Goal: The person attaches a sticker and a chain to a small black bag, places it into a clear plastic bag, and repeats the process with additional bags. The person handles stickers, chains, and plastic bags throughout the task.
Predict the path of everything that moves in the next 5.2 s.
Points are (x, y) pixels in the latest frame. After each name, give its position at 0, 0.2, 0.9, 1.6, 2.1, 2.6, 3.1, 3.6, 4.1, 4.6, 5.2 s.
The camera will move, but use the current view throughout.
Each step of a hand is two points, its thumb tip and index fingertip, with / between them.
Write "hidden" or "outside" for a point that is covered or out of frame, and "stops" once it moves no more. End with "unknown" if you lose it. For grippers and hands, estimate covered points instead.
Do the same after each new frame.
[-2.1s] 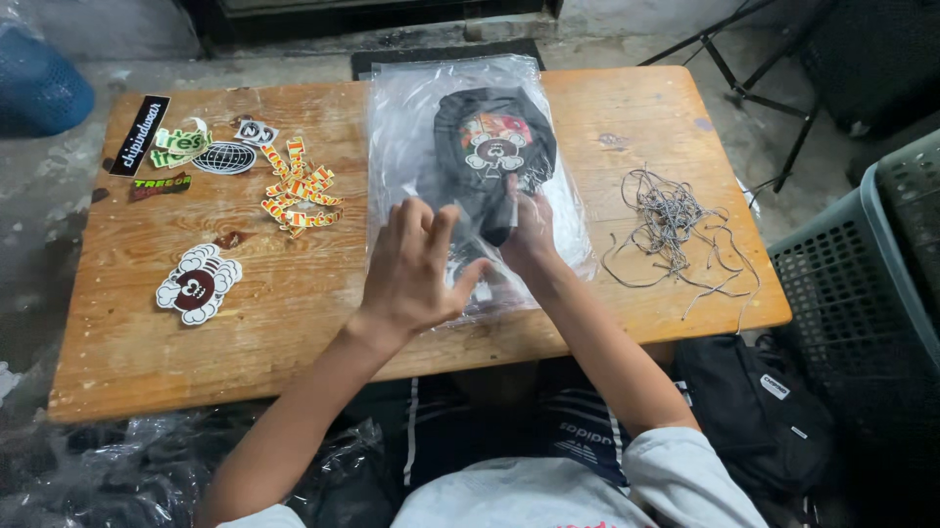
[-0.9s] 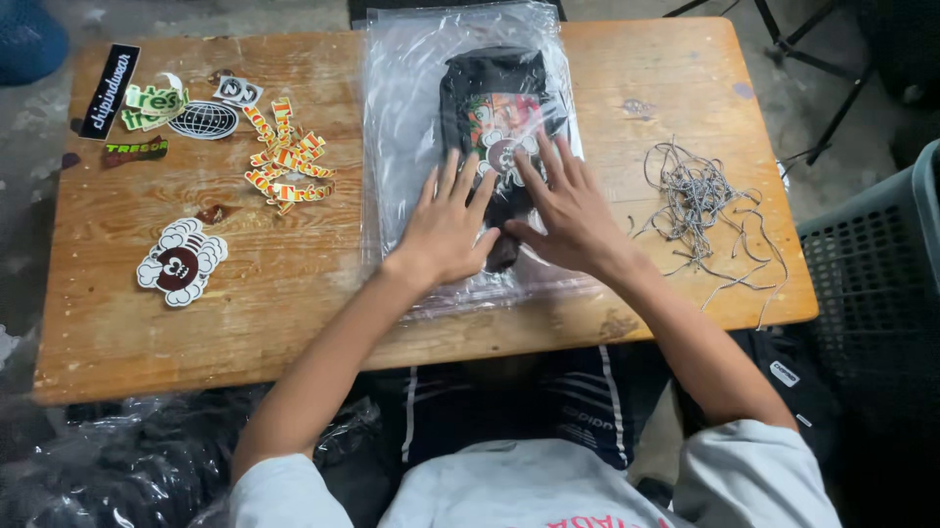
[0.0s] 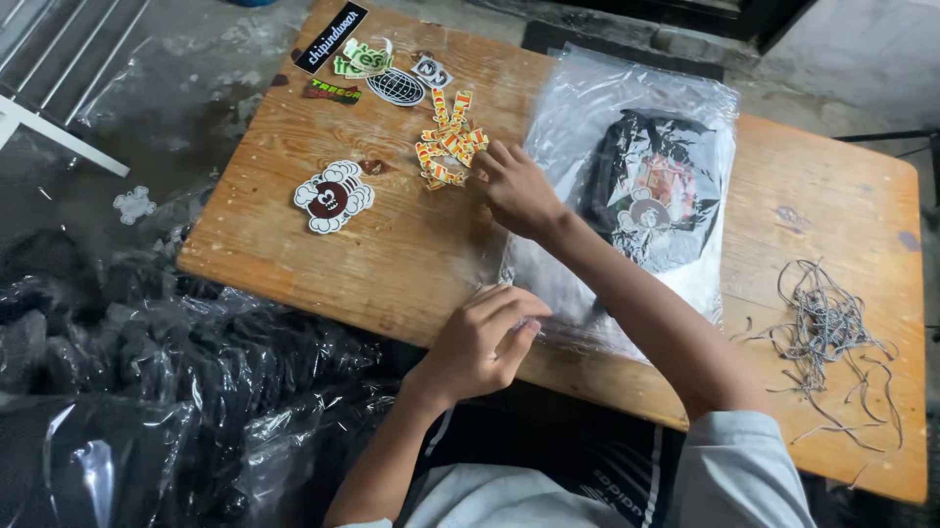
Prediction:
clear plastic bag: (624, 202) (623, 203) (628, 208) (666, 212) (671, 208) (642, 211) (637, 207) (649, 195) (653, 186) stops
yellow and red lettered sticker: hidden (474, 171) (694, 345) (693, 237) (692, 176) (696, 185) stops
left hand: (536, 322)/(552, 314) (534, 314)/(543, 307) (573, 306)/(582, 297) (641, 262)/(631, 267) (644, 282)/(634, 278) (519, 297)/(540, 280) (509, 291)/(522, 283) (534, 263)/(529, 267) (546, 224)/(537, 235) (544, 226)/(542, 218) (547, 229)/(544, 230)
right hand: (482, 191)/(474, 187) (488, 186)/(492, 187) (689, 382)/(684, 351) (616, 313)/(634, 266) (620, 197)/(687, 180) (637, 384)/(676, 352) (707, 343)/(705, 332) (734, 320)/(728, 319) (730, 298)/(722, 299) (746, 267)/(725, 280) (730, 276)/(731, 274)

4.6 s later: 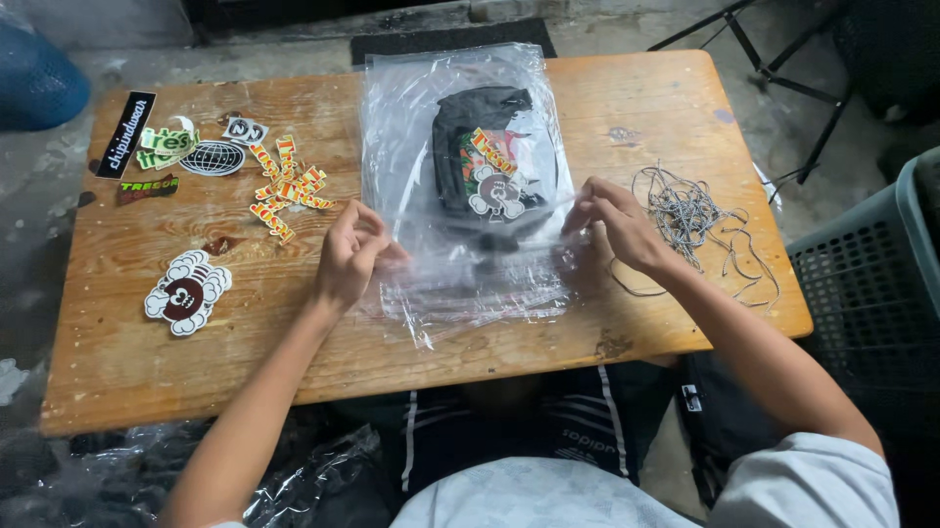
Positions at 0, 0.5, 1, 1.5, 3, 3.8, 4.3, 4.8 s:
black pouch with colorful print: (492, 158) (492, 158) (492, 158) (492, 158) (515, 104) outside outside hidden
clear plastic bag: (467, 164) (469, 163) (469, 161) (468, 162) (474, 85) outside outside hidden
left hand: (387, 237)/(385, 230) (394, 238)/(394, 239) (390, 239)/(392, 245) (395, 240)/(403, 247) (382, 192)/(369, 150) outside outside (507, 487)/(501, 497)
right hand: (576, 200)/(568, 218) (567, 213)/(568, 210) (587, 204)/(583, 209) (577, 186)/(574, 197) (540, 132)/(556, 112) outside outside/(218, 516) (556, 470)/(556, 446)

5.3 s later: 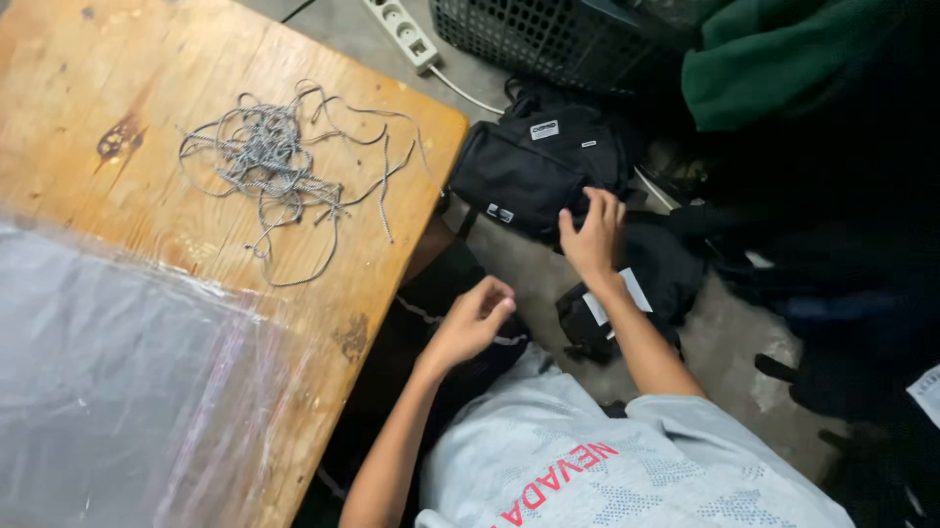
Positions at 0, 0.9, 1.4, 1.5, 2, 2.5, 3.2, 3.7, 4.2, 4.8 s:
black pouch with white Shanks patch: (617, 305) (617, 275) (434, 290) (443, 294) (653, 347) (640, 347) (640, 347) hidden hidden hidden
black pouch with white Shanks patch: (664, 257) (664, 257) (664, 257) (664, 257) (664, 257) (661, 247) (244, 420) (75, 484) (26, 453) (59, 452)
left hand: (510, 304)/(513, 298) (577, 269)/(567, 254) (335, 333)/(311, 310) (381, 363)/(357, 322) (577, 310)/(561, 287) (535, 317)/(530, 300) (142, 488)/(87, 457) outside outside outside
right hand: (565, 211)/(584, 187) (653, 275)/(655, 273) (517, 256)/(523, 256) (521, 241)/(526, 249) (679, 339)/(713, 351) (710, 253)/(719, 258) outside outside/(17, 355) (62, 440)/(118, 421) (208, 231)/(194, 224)

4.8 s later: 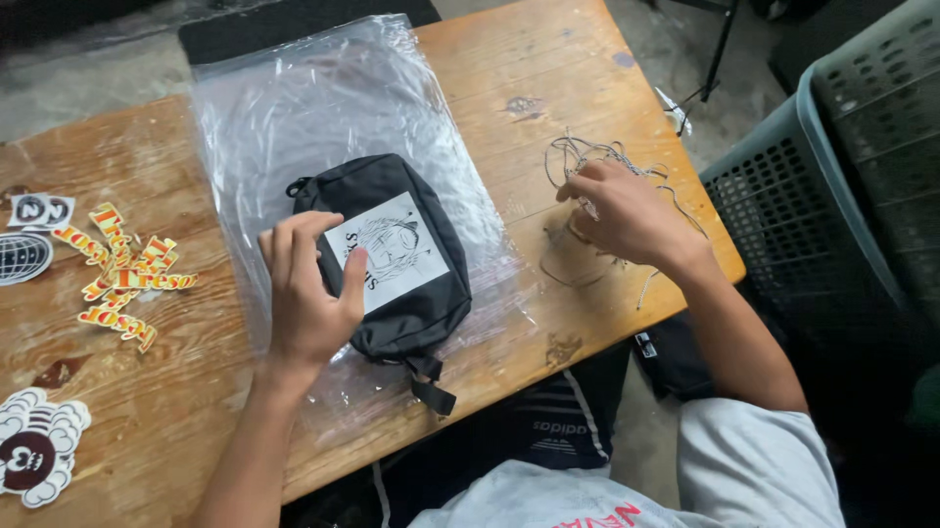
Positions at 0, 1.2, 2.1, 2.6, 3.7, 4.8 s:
stack of cartoon crossbones tags: (35, 447) (35, 447) (35, 447) (30, 441) (184, 405) (169, 403)
cartoon crossbones tag: hidden (25, 455) (25, 455) (28, 450) (191, 388) (368, 227)
short silver ball chain: hidden (565, 146) hidden hidden hidden (397, 190)
left hand: (360, 247)/(342, 221) (371, 261)/(381, 255) (472, 500)/(486, 483) outside outside (371, 243)/(374, 228)
right hand: (578, 212)/(566, 200) (561, 148)/(565, 140) (301, 286)/(288, 294) (1, 492)/(45, 371) (195, 389)/(212, 351) (410, 184)/(374, 167)

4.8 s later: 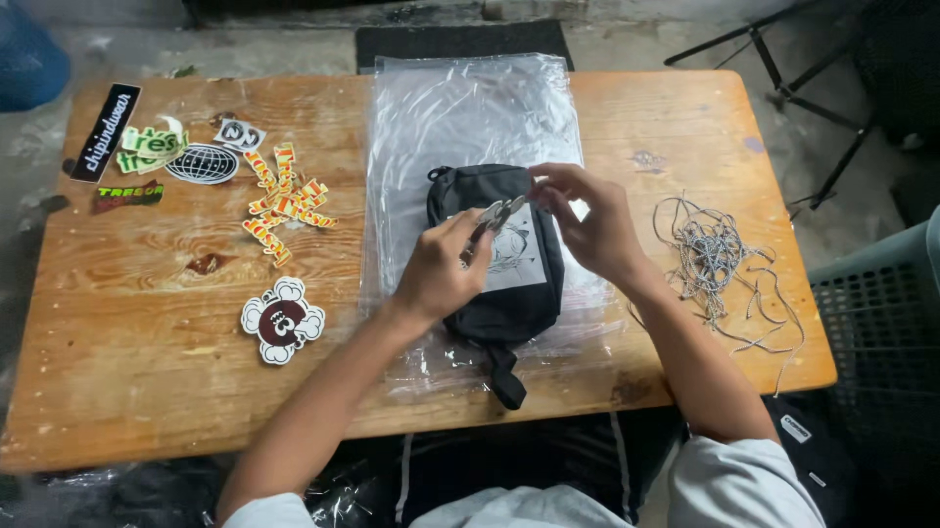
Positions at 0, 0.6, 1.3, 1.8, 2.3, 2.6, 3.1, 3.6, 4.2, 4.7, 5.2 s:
black pouch with white Shanks patch: (496, 252) (496, 252) (496, 252) (496, 252) (490, 246) (492, 246) (492, 240) (495, 239) (486, 229) stops
cartoon crossbones tag: (496, 220) (492, 230) (488, 245) (552, 227) (560, 238) (570, 222) (585, 229) (600, 236) (555, 311) (540, 310) (543, 312)
short silver ball chain: (532, 195) (502, 229) (491, 229) (521, 231) hidden hidden hidden hidden hidden hidden hidden
left hand: (494, 233)/(500, 222) (473, 240)/(491, 224) (465, 242)/(488, 224) (476, 256)/(503, 237) (491, 372)/(511, 355) (497, 346)/(517, 331) (504, 339)/(521, 320) (486, 327)/(518, 307) (510, 291)/(501, 280) (512, 299)/(505, 288) (504, 293)/(499, 300)
right hand: (542, 194)/(521, 169) (513, 235)/(510, 232) (500, 238)/(487, 230) (543, 215)/(535, 208) (556, 277)/(553, 281) (541, 264)/(545, 268) (546, 252)/(547, 250) (611, 209)/(607, 213) (533, 304)/(528, 273) (523, 297)/(521, 268) (535, 291)/(512, 294)

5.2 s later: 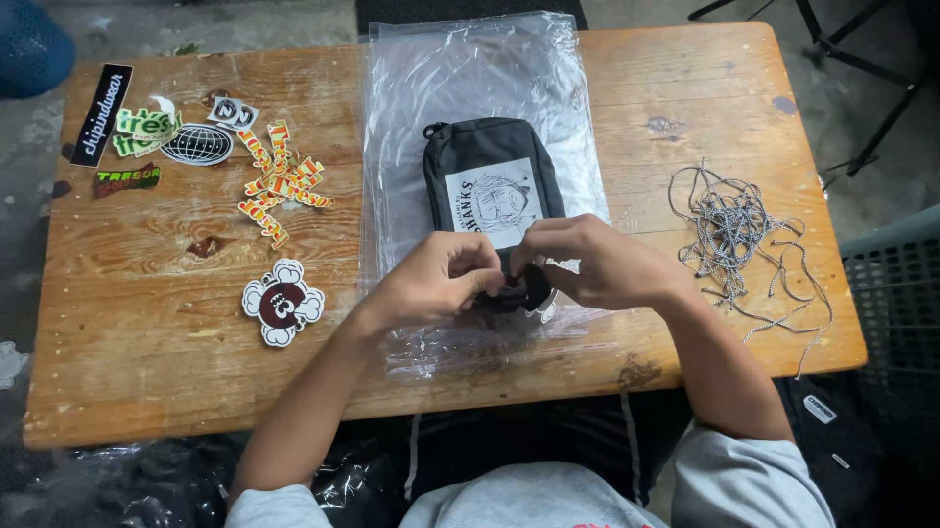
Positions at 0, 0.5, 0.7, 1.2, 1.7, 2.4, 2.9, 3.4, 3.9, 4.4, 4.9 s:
cartoon crossbones tag: (546, 293) (538, 275) (534, 268) (526, 251) (526, 250) (525, 250) (528, 246) (533, 247) (538, 248) (516, 251) (530, 251)
short silver ball chain: hidden (514, 257) (503, 255) (508, 242) (494, 231) (498, 242) stops
left hand: (507, 273)/(503, 281) (495, 228)/(493, 241) (494, 232)/(487, 232) (497, 238)/(503, 231) (492, 231)/(489, 224) (493, 237)/(501, 229) (488, 238)/(496, 243) (499, 242)/(510, 236) (491, 235)/(501, 245) (496, 239)/(497, 244) (498, 244)/(498, 244)
right hand: (539, 271)/(514, 274) (553, 247)/(526, 255) (549, 248)/(517, 251) (517, 224)/(507, 214) (498, 233)/(495, 226) (506, 234)/(504, 236) (514, 229)/(509, 231) (508, 241)/(511, 248) (502, 246)/(497, 238) (502, 246)/(505, 254) (512, 241)/(506, 242)

